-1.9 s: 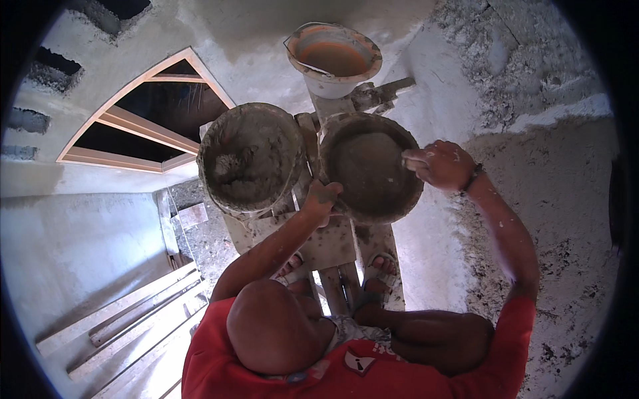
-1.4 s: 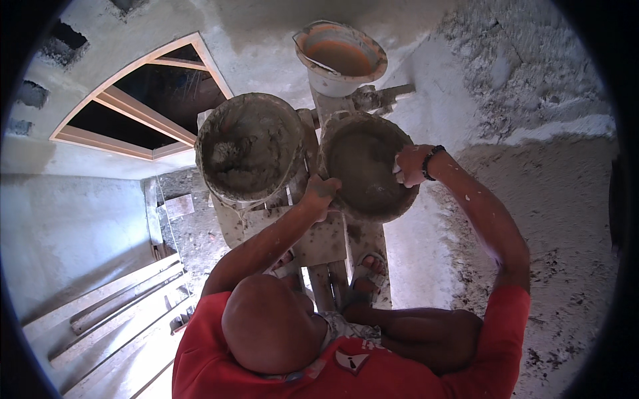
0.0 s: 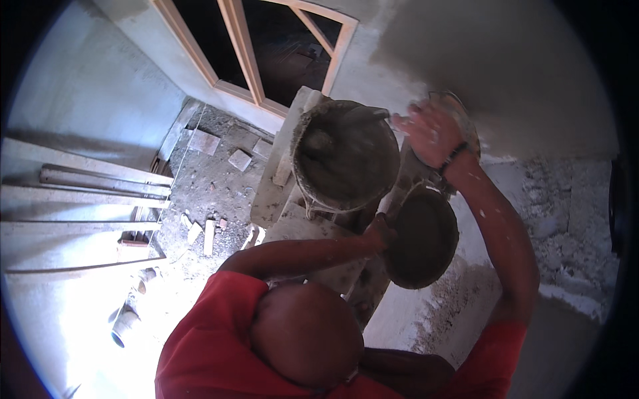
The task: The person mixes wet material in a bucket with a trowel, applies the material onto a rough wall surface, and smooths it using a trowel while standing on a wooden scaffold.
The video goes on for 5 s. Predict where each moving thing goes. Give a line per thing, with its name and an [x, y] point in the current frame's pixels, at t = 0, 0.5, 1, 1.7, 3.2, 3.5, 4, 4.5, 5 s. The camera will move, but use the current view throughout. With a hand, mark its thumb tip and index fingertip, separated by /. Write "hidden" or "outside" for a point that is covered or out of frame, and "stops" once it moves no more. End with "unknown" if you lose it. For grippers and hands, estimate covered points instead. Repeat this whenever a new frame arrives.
mortar-coated mixing bucket: [419, 237] [418, 236] [419, 237] [420, 238] [438, 240] [440, 245] [441, 251] stops
wooden-handled trowel: [371, 116] [359, 147] [362, 162] [358, 172] [441, 253] [439, 260] [467, 267] [450, 242] [459, 257]
left hand: [393, 233]/[388, 225] [398, 238]/[388, 221] [403, 241]/[391, 223] [399, 238]/[389, 224] [388, 234]/[388, 232] [381, 237]/[380, 230] [385, 230]/[382, 229] stops
right hand: [408, 127]/[398, 118] [394, 153]/[390, 146] [389, 183]/[382, 168] [394, 187]/[387, 173] [441, 274]/[439, 269] [425, 277]/[425, 276] [454, 272]/[451, 271] [435, 257]/[433, 250] [451, 273]/[452, 258]

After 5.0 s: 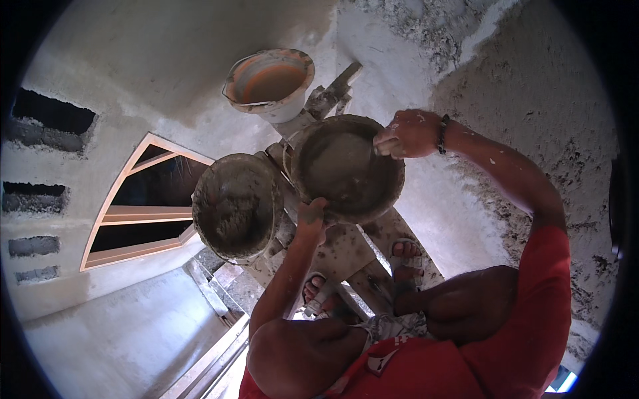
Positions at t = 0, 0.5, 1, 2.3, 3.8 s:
mortar-coated mixing bucket: [348, 169] [358, 170] [375, 164] [336, 213] [336, 213]
wooden-handled trowel: [354, 157] [361, 153] [390, 120] [369, 206] [369, 206]
orange bucket: [270, 85] [270, 85] [270, 85] [270, 85] [265, 47]
left hand: [324, 198]/[322, 197] [321, 203]/[329, 202] [338, 220]/[326, 197] [305, 271]/[299, 265] [270, 352]/[262, 351]
right hand: [395, 152]/[379, 142] [378, 171]/[378, 166] [396, 149]/[380, 139] [344, 107]/[336, 101] [310, 62]/[309, 55]

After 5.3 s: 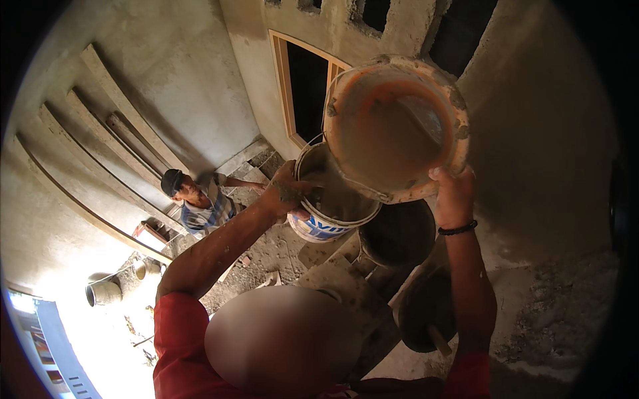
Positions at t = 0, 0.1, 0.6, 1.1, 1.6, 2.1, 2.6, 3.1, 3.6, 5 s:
wooden-handled trowel: [436, 335] [436, 335] [436, 335] [436, 335] [436, 335] [436, 335] [436, 335] [436, 335] [436, 335] [470, 302]
orange bucket: [395, 130] [396, 128] [374, 128] [357, 132] [356, 140] [304, 162] [275, 211] [291, 206] [295, 269] hidden
white Avitex paint bucket: [332, 198] [334, 197] [328, 201] [327, 204] [309, 221] [245, 251] [219, 284] [203, 280] [289, 151] [466, 240]
left hand: [318, 191]/[312, 164] [319, 189]/[314, 164] [309, 187]/[308, 167] [305, 192]/[302, 174] [289, 202]/[285, 186] [228, 266]/[220, 258] [217, 317]/[207, 305] [185, 313]/[178, 294] [232, 162]/[234, 134] [448, 242]/[454, 231]
right hand: [436, 169]/[437, 158] [434, 169]/[434, 156] [421, 172]/[431, 145] [398, 191]/[407, 154] [401, 184]/[404, 167] [319, 191]/[324, 184] [286, 225]/[294, 221] [283, 203]/[290, 196] [449, 182]/[451, 160] [465, 332]/[468, 324]

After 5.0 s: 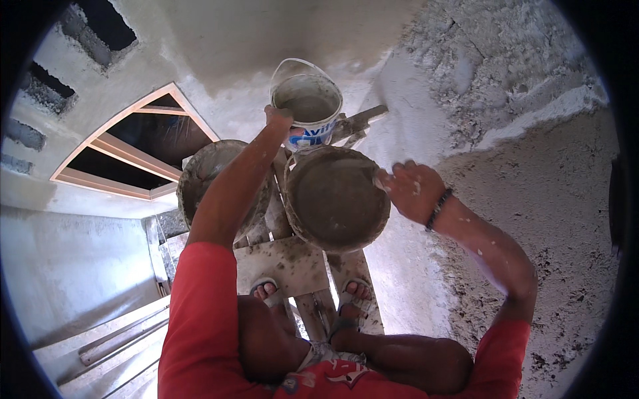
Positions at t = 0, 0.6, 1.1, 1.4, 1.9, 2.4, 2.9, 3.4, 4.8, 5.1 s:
wooden-handled trowel: [359, 168] [349, 179] [348, 210] [349, 179] [351, 215] [347, 191] [356, 204] [362, 175] [348, 180] [345, 205]
left hand: [297, 132]/[292, 116] [314, 236]/[310, 230] [324, 235]/[312, 227] [321, 226]/[308, 216] [313, 210]/[310, 203] [304, 212]/[306, 210] [305, 212]/[307, 210] [305, 213]/[307, 209] [312, 212]/[310, 209] [313, 211]/[315, 209]
right hand: [392, 194]/[386, 183] [370, 195]/[371, 190] [372, 219]/[367, 212] [395, 200]/[383, 187] [369, 227]/[365, 224] [358, 184]/[362, 188] [369, 219]/[368, 216] [381, 188]/[379, 185] [372, 193]/[370, 189] [371, 219]/[364, 210]

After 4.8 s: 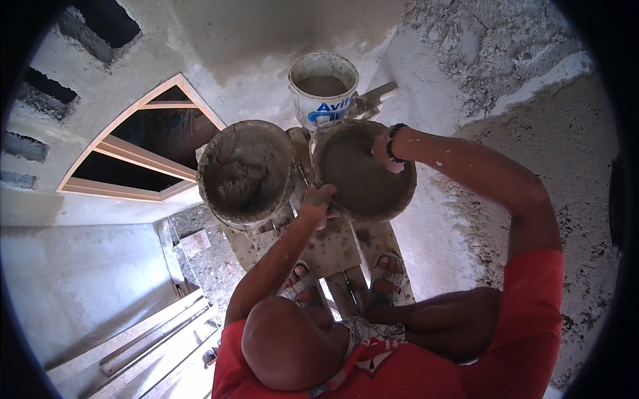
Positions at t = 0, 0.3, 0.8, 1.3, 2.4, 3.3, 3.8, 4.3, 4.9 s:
mortar-coated mixing bucket: [364, 171] [363, 170] [359, 173] [349, 172] [343, 167] [397, 234] [423, 328] [423, 324] [427, 334]
wooden-handled trowel: [367, 151] [369, 174] [390, 164] [414, 135] [472, 227] [462, 304] [458, 369] [463, 355] [427, 352]
left hand: [333, 187]/[331, 186] [335, 185]/[336, 184] [334, 195]/[330, 187] [315, 207]/[315, 189] [310, 184]/[313, 180] [350, 243]/[359, 234] [422, 308]/[425, 303] [424, 303]/[425, 296] [425, 319]/[423, 303]
right hand: [393, 162]/[389, 159] [396, 186]/[388, 179] [426, 184]/[413, 169] [412, 185]/[415, 170] [472, 269]/[476, 257] [445, 332]/[448, 326] [434, 389]/[437, 385] [453, 380]/[453, 378] [423, 366]/[421, 362]

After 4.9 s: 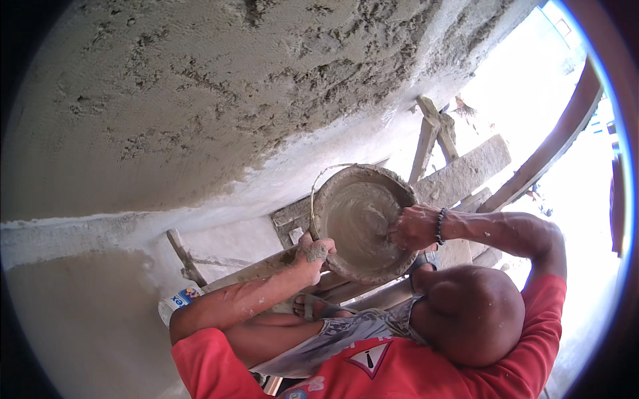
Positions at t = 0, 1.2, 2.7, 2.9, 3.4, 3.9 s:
wooden-handled trowel: [384, 232] [373, 224] [389, 223] [369, 226] [374, 205] [376, 184]
left hand: [331, 249]/[322, 238] [335, 254]/[325, 241] [333, 249]/[328, 239] [330, 253]/[325, 244] [326, 257]/[319, 251] [330, 251]/[325, 239]
right hand: [402, 239]/[401, 233] [414, 223]/[406, 210] [412, 214]/[403, 210] [413, 220]/[401, 214] [390, 165]/[385, 163] [420, 165]/[406, 168]

